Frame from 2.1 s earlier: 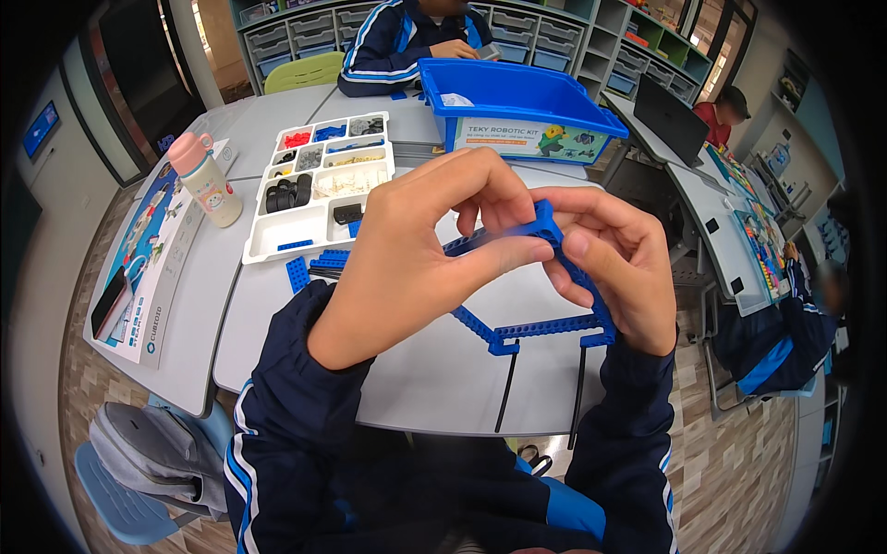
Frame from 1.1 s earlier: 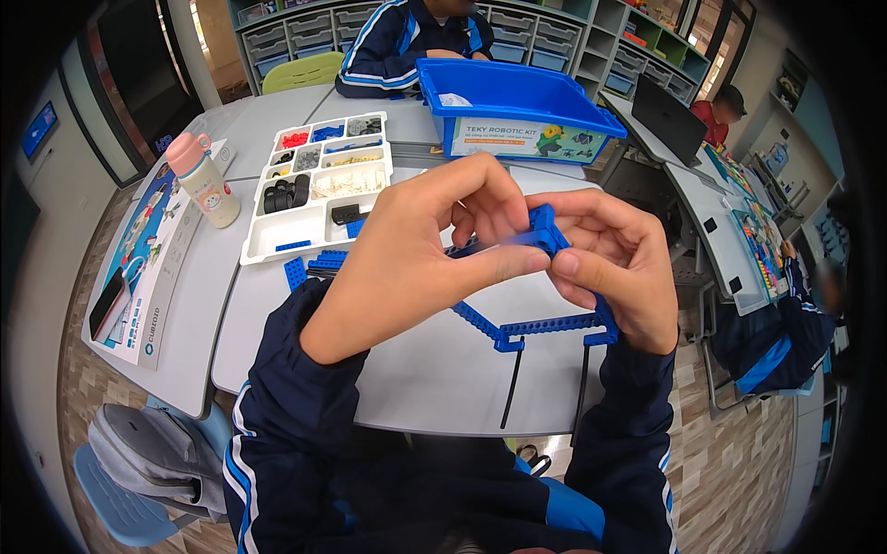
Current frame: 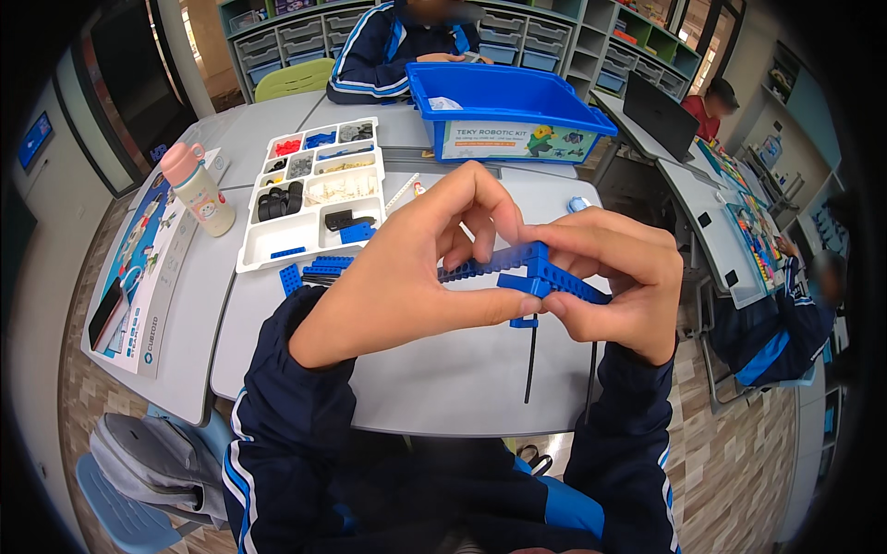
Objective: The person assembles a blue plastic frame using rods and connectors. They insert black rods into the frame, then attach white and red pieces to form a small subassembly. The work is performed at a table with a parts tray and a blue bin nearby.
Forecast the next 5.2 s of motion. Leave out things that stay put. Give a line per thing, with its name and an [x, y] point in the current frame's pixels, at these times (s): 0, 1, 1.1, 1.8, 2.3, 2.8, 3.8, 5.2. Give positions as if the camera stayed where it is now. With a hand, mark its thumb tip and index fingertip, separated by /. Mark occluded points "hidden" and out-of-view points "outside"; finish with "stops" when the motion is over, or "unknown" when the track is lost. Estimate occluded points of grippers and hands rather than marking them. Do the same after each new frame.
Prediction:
blue square frame: [527, 287] [526, 293] [527, 294] [530, 292] [522, 308] [527, 328] [502, 310] [461, 314]
left hand: [521, 321]/[508, 234] [524, 325]/[515, 261] [517, 336]/[515, 264] [533, 319]/[519, 252] [510, 354]/[534, 266] [519, 376]/[547, 295] [508, 217]/[498, 228] [342, 290]/[344, 279]
right hand: [549, 296]/[529, 228] [545, 312]/[538, 252] [546, 316]/[541, 253] [552, 320]/[549, 237] [537, 330]/[562, 272] [536, 357]/[561, 325] [522, 222]/[516, 250] [505, 247]/[515, 262]

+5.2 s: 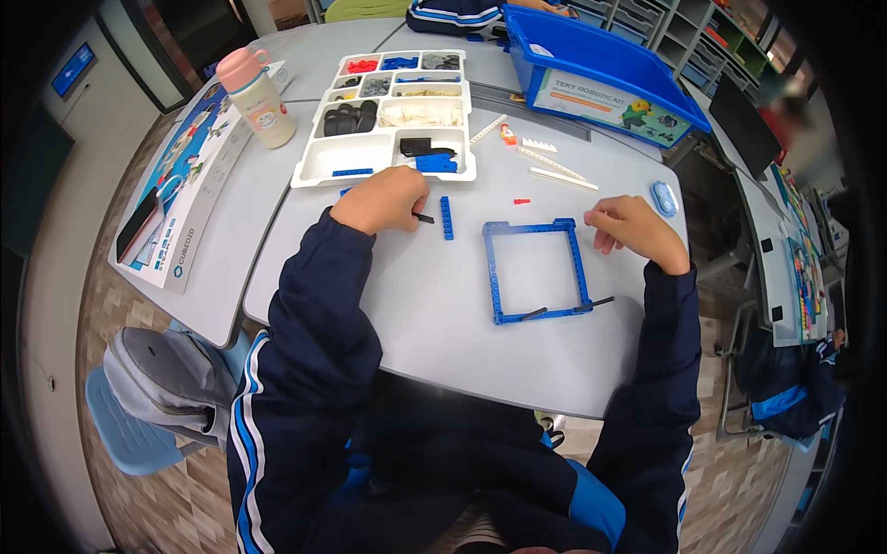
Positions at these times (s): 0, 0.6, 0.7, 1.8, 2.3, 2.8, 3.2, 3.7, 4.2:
black rod: [421, 217] [529, 195] [528, 192] [532, 199] [524, 205] stops
black rod: [424, 220] [532, 194] [532, 191] [489, 209] stops
left hand: [406, 221]/[411, 210] [524, 212]/[522, 199] [524, 208]/[521, 195] [508, 247]/[500, 218] [504, 237]/[499, 221] stops
right hand: [590, 213]/[594, 231] [518, 226]/[521, 217] [517, 222]/[520, 214] [530, 187]/[533, 193] [518, 200]/[522, 197] stops

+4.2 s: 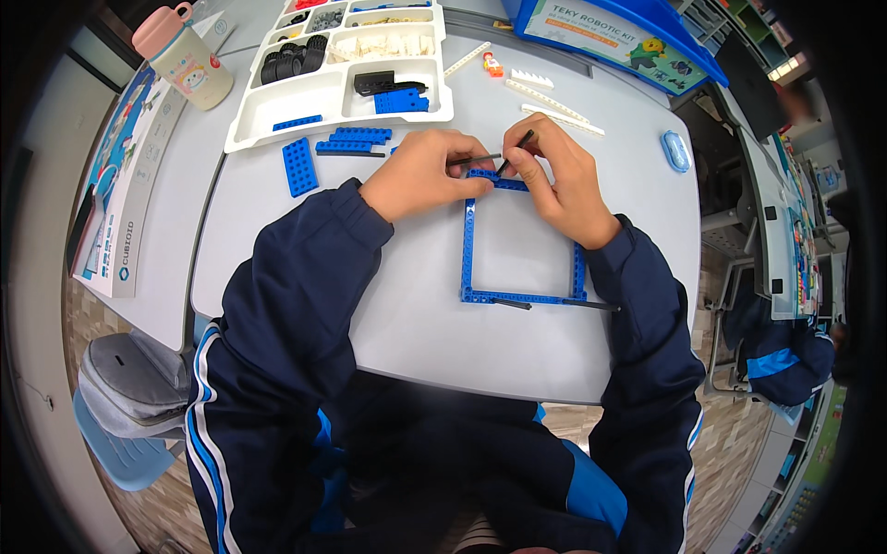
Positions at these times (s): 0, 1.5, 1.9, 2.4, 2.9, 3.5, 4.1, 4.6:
black rod: [475, 159] [450, 102] [538, 133] [597, 162] [582, 175] stops
left hand: [486, 191]/[485, 172] [454, 75]/[499, 82] [521, 158]/[525, 93] [524, 186]/[523, 158] [522, 199]/[521, 181] [520, 195]/[520, 185] [521, 194]/[521, 171] [540, 226]/[545, 207]
right hand: [510, 153]/[513, 148] [526, 142]/[530, 126] [533, 163]/[528, 131] [608, 158]/[609, 154] [598, 168]/[609, 170] [589, 168]/[601, 170] [584, 168]/[583, 165] [570, 175]/[575, 174]

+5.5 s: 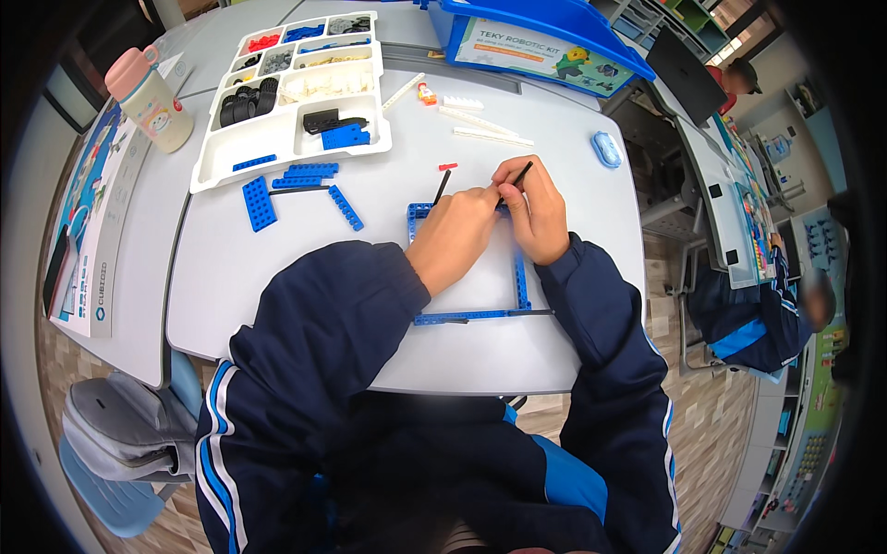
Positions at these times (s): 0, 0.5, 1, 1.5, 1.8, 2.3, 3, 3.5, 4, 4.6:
blue square frame: [468, 263] [468, 261] [466, 258] [467, 262] [505, 221] [554, 194] stops
black rod: [442, 187] [442, 187] [442, 187] [442, 187] [499, 148] [556, 128] stops
black rod: [516, 183] [513, 189] [510, 191] [512, 190] [555, 164] [599, 155] stops
short blue beam: [345, 208] [345, 208] [345, 208] [345, 208] [348, 215] [352, 226] [344, 226] [312, 219] [316, 232] [321, 243]
long white beam: [495, 136] [495, 136] [495, 136] [495, 136] [495, 136] [495, 136] [486, 131] [432, 139] [358, 292] [355, 302]
left hand: [492, 213]/[490, 205] [495, 213]/[489, 210] [494, 215]/[488, 209] [481, 234]/[489, 214] [386, 198]/[387, 176] [372, 245]/[367, 214] [347, 236]/[335, 227] [308, 228]/[303, 221] [316, 238]/[310, 223] [287, 233]/[253, 212]
right hand: [503, 183]/[504, 181] [501, 191]/[498, 194] [498, 196]/[497, 199] [499, 200]/[500, 200] [543, 174]/[547, 174] [706, 158]/[710, 140] [472, 143]/[470, 134] [425, 148]/[420, 136] [351, 298]/[365, 280] [347, 309]/[363, 287]

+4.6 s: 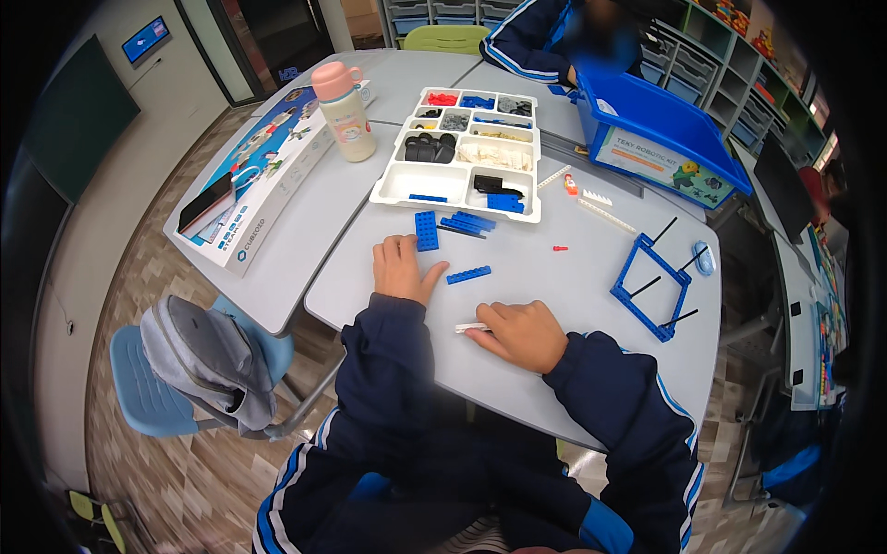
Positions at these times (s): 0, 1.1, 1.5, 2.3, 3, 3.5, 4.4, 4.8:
short blue beam: [468, 274] [468, 274] [468, 274] [468, 274] [468, 274] [468, 274] [488, 298] [486, 301]
long white beam: [482, 328] [525, 428] hidden hidden [565, 489] [547, 293] [526, 312] [522, 314]
left hand: [436, 263]/[414, 236] [292, 335]/[320, 328] outside outside outside [483, 312]/[486, 284] [477, 301]/[491, 290] [475, 305]/[497, 294]
right hand: [471, 334]/[489, 322] [504, 472]/[493, 456] unknown

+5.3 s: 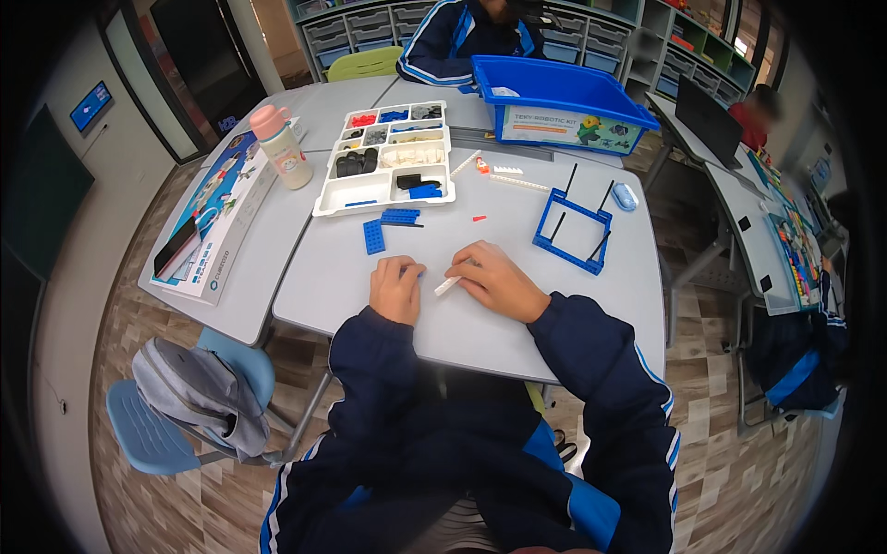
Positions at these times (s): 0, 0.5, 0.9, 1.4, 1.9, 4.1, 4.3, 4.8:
short blue beam: [413, 271] [395, 265] stops
long white beam: [453, 280] [460, 268] [454, 271] [439, 271] [443, 269] [407, 254] [397, 251] [390, 255]
long white beam: [520, 181] [520, 181] [506, 190] [516, 268] [513, 284] [497, 275] [486, 247] [481, 253]
white beam: [464, 163] [464, 163] [464, 163] [464, 163] [470, 165] [481, 257] stops
left hand: [413, 281]/[423, 266] [453, 299]/[449, 278] [442, 290]/[440, 281] [438, 294]/[427, 298] [443, 295]/[431, 300] [395, 280]/[393, 276] [380, 279]/[385, 270] [392, 281]/[392, 270]
right hand: [465, 283]/[454, 277] [510, 207]/[513, 181] [521, 205]/[520, 198] [501, 286]/[512, 280] [477, 166]/[470, 164] [495, 269]/[490, 256] [492, 262]/[486, 247] [486, 268]/[481, 252]

